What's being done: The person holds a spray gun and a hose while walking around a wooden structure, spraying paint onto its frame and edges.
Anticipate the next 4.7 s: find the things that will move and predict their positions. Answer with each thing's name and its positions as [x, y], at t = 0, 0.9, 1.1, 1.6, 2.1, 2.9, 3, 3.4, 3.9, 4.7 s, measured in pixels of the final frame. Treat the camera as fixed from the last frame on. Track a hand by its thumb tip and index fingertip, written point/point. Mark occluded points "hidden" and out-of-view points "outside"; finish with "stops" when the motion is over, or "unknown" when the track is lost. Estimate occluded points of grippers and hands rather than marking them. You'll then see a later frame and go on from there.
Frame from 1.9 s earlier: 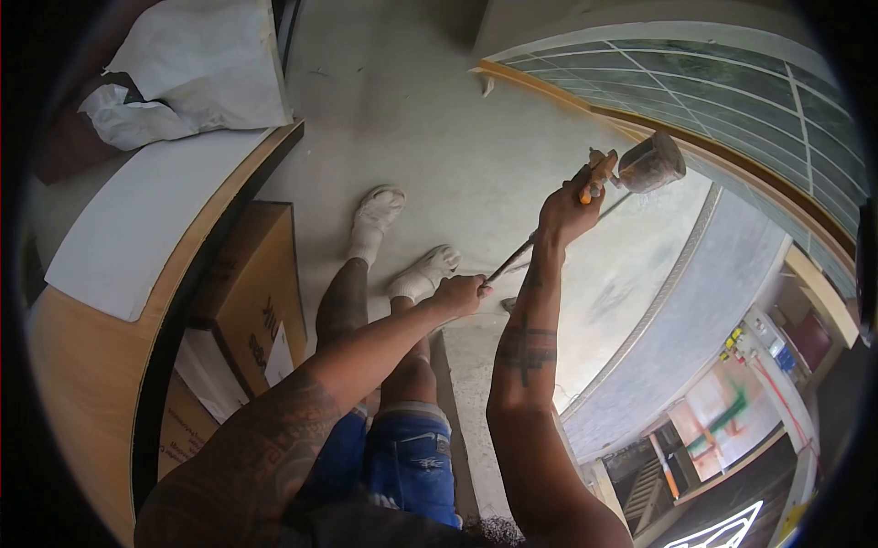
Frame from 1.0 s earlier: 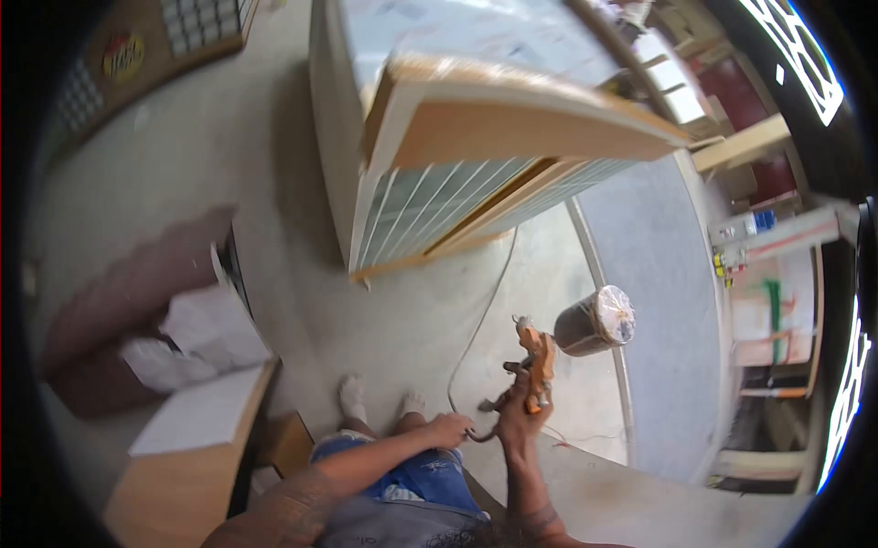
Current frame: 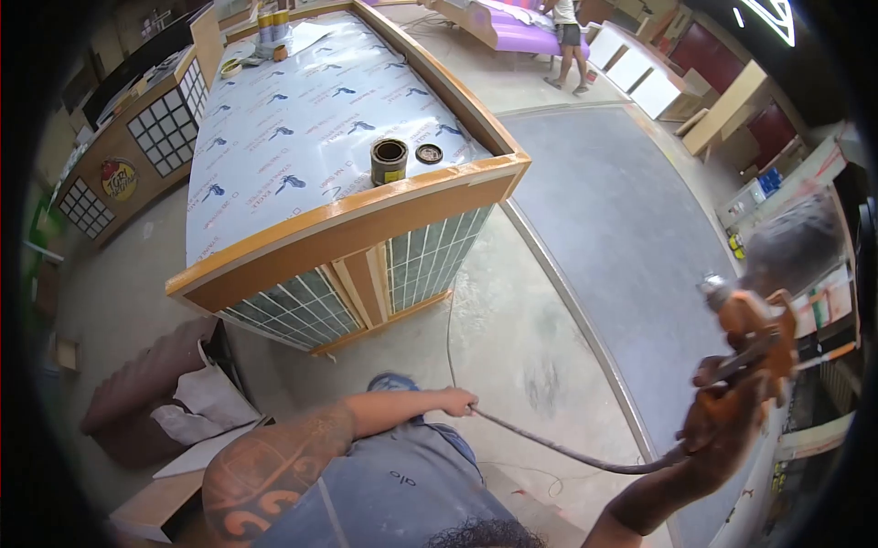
orange spray gun with paint cup: [759, 322] [677, 112] [640, 100] [621, 87] [585, 46] [560, 21] [562, 26] [584, 38] [554, 21] [606, 56]
long dark air hose: [576, 456] [580, 274] [598, 230] [574, 206] [568, 180] [558, 156] [564, 158] [578, 160] [561, 150] [582, 162]
left hand: [476, 418]/[472, 409] [503, 304]/[499, 312] [521, 293]/[520, 308] [563, 302]/[568, 313] [559, 280]/[565, 292] [552, 262]/[556, 273] [553, 263]/[558, 274] [557, 265]/[561, 275] [560, 263]/[565, 274] [565, 265]/[568, 275]
right hand: [764, 370]/[741, 336] [672, 118]/[663, 118] [652, 110]/[644, 111] [632, 95]/[626, 104] [598, 56]/[589, 62] [567, 27]/[564, 38] [573, 34]/[570, 44] [596, 45]/[590, 53] [561, 28]/[557, 37] [618, 59]/[611, 66]

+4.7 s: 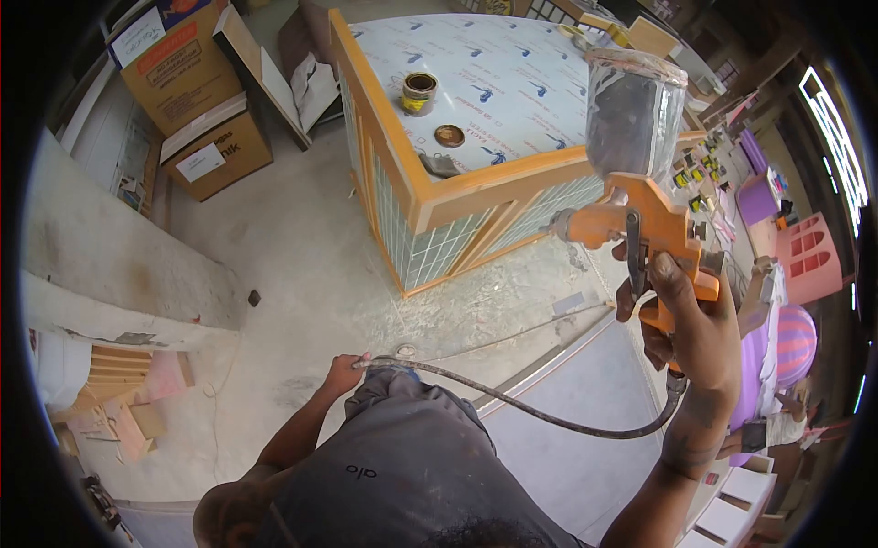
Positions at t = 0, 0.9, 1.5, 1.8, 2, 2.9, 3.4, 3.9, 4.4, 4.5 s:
orange spray gun with paint cup: [639, 212] [705, 171] [695, 161] [710, 155] [722, 150] [731, 141] [732, 139] [728, 142] [720, 146] [717, 147]
long dark air hose: [538, 414] [559, 384] [570, 379] [593, 353] [613, 334] [640, 311] [639, 303] [641, 316] [632, 338] [630, 344]
left hand: [368, 359]/[359, 367] [378, 342]/[367, 350] [394, 331]/[381, 343] [423, 325]/[409, 336] [449, 323]/[437, 329] [490, 311]/[476, 319] [487, 310]/[472, 317] [489, 308]/[474, 319] [477, 318]/[462, 329] [474, 320]/[457, 334]
right hand: [656, 249]/[636, 263] [707, 192]/[695, 214] [696, 175]/[687, 198] [710, 166]/[701, 181] [722, 159]/[715, 174] [732, 149]/[727, 163] [730, 147]/[726, 161] [730, 153]/[725, 165] [727, 162]/[721, 174] [726, 164]/[720, 178]

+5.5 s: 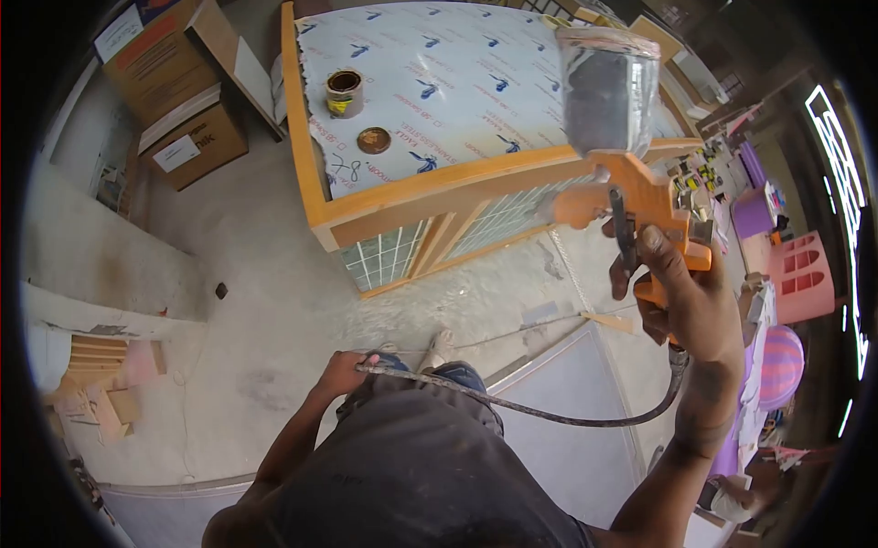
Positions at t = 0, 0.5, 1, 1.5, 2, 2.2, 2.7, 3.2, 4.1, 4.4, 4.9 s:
orange spray gun with paint cup: [628, 189] [719, 171] [741, 160] [727, 149] [738, 143] [742, 146] [750, 149] [750, 144] [751, 147] stops
long dark air hose: [538, 414] [586, 386] [637, 322] [636, 324] [651, 304] [655, 294] [682, 257] [691, 236] [694, 249] [693, 265] [691, 288]
left hand: [378, 360]/[364, 366] [406, 345]/[392, 352] [488, 319]/[475, 324] [502, 296]/[486, 304] [513, 286]/[506, 284] [527, 283]/[519, 280] [587, 266]/[575, 264] [613, 256]/[601, 268] [605, 252]/[593, 264] [595, 258]/[580, 268] [585, 265]/[565, 275]
right hand: [646, 225]/[626, 240] [723, 186]/[711, 204] [740, 167]/[733, 179] [732, 161]/[724, 173] [737, 150]/[734, 161] [740, 151]/[737, 162] [745, 151]/[740, 158] [744, 146]/[741, 153] [748, 151]/[746, 163] [752, 155]/[750, 167] [755, 160]/[751, 171]

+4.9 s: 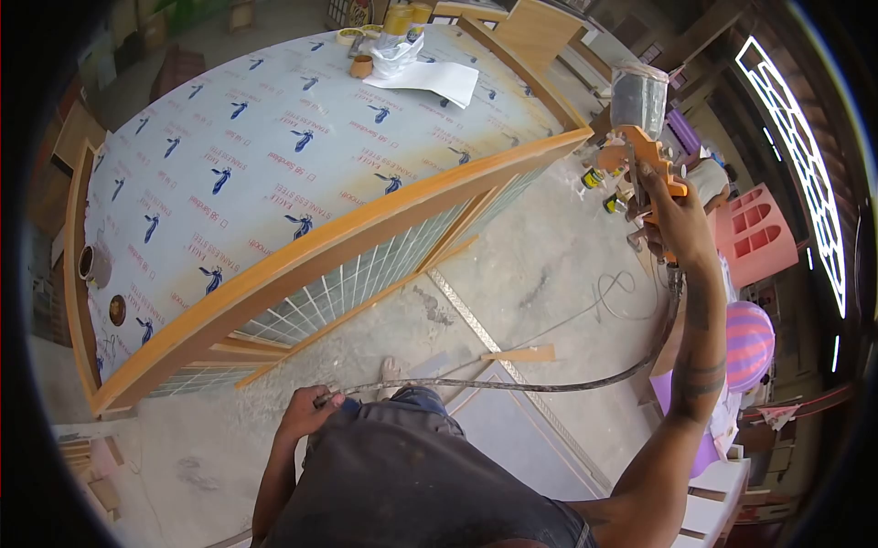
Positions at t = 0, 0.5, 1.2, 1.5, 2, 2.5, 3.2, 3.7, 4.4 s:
orange spray gun with paint cup: [641, 148] [599, 183] [607, 180] [588, 168] [643, 142] [657, 131] [662, 125] [666, 132] [657, 149]
long dark air hose: [546, 388] [517, 419] [503, 422] [505, 413] [553, 358] [577, 306] [581, 286] [581, 291] [569, 353]
left hand: [343, 399]/[329, 406] [328, 417]/[314, 419] [311, 420]/[299, 422] [316, 411]/[303, 414] [372, 379]/[357, 388] [420, 353]/[408, 364] [428, 345]/[419, 354] [433, 342]/[422, 352] [402, 373]/[385, 381]
right hand: [645, 167]/[641, 190] [622, 221]/[607, 230] [609, 207]/[598, 230] [593, 193]/[591, 212] [644, 156]/[640, 175] [652, 138]/[649, 153] [657, 131]/[651, 142] [659, 137]/[656, 151] [663, 162]/[657, 183]

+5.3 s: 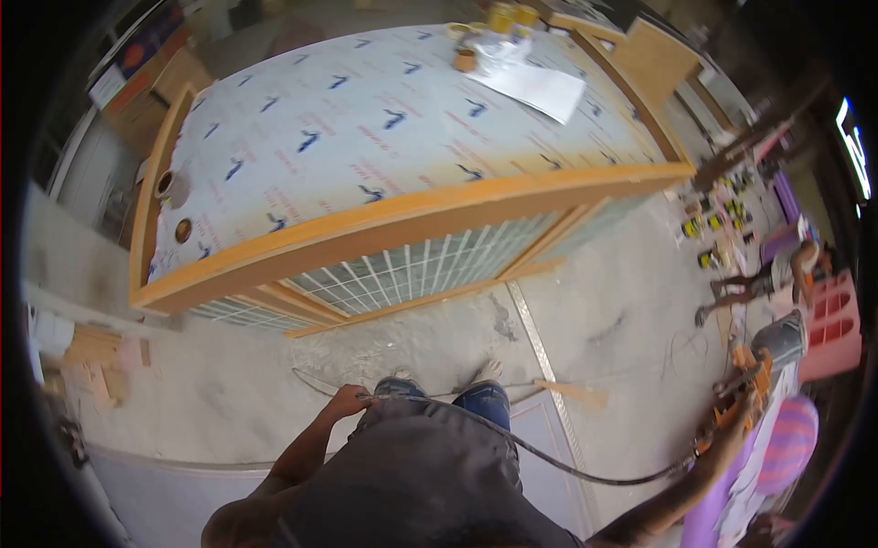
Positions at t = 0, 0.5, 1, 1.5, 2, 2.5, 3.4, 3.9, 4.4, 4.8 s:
orange spray gun with paint cup: [752, 379] [735, 408] [754, 398] [793, 313] [785, 236] [767, 189] [729, 116] [712, 99] [713, 112] [727, 131]
long dark air hose: [528, 447] [543, 437] [598, 390] [649, 326] [668, 283] [670, 241] [670, 178] [661, 174] [670, 196] [674, 208]
left hand: [378, 402]/[369, 400] [409, 388]/[398, 388] [508, 344]/[490, 348] [558, 329]/[547, 329] [597, 306]/[587, 312] [642, 293]/[632, 299] [678, 244]/[672, 251] [699, 236]/[695, 242] [708, 238]/[705, 242] [700, 260]/[698, 263]
right hand: [754, 390]/[738, 383] [738, 410]/[724, 413] [754, 406]/[744, 400] [787, 317]/[781, 312] [774, 238]/[768, 238] [763, 193]/[759, 194] [724, 121]/[720, 119] [714, 105]/[708, 103] [716, 121]/[709, 115] [729, 141]/[724, 134]

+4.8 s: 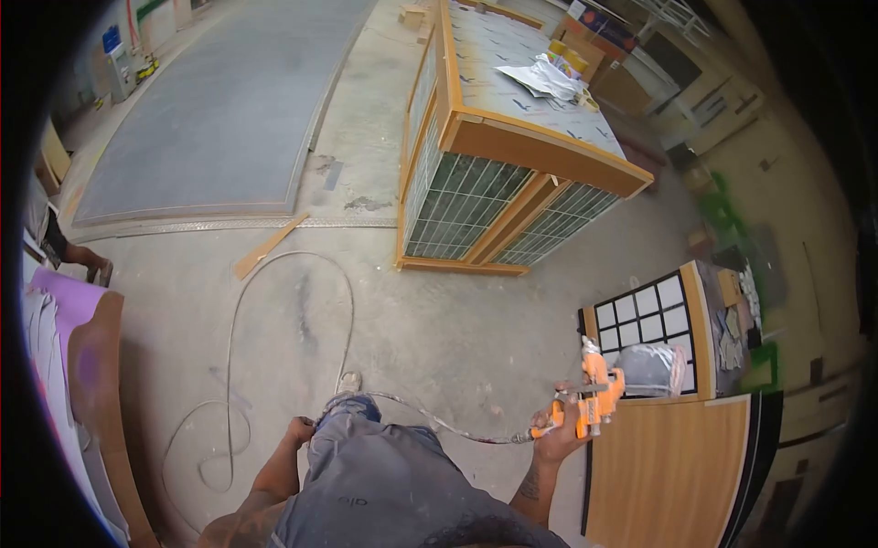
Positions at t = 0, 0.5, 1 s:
orange spray gun with paint cup: [602, 386] [524, 354] [530, 255]
long dark air hose: [425, 415] [387, 413] [389, 350]
left hand: [318, 427]/[314, 426] [295, 409]/[296, 411] [305, 361]/[303, 362]
right hand: [574, 397]/[587, 380] [494, 369]/[503, 351] [513, 266]/[512, 259]

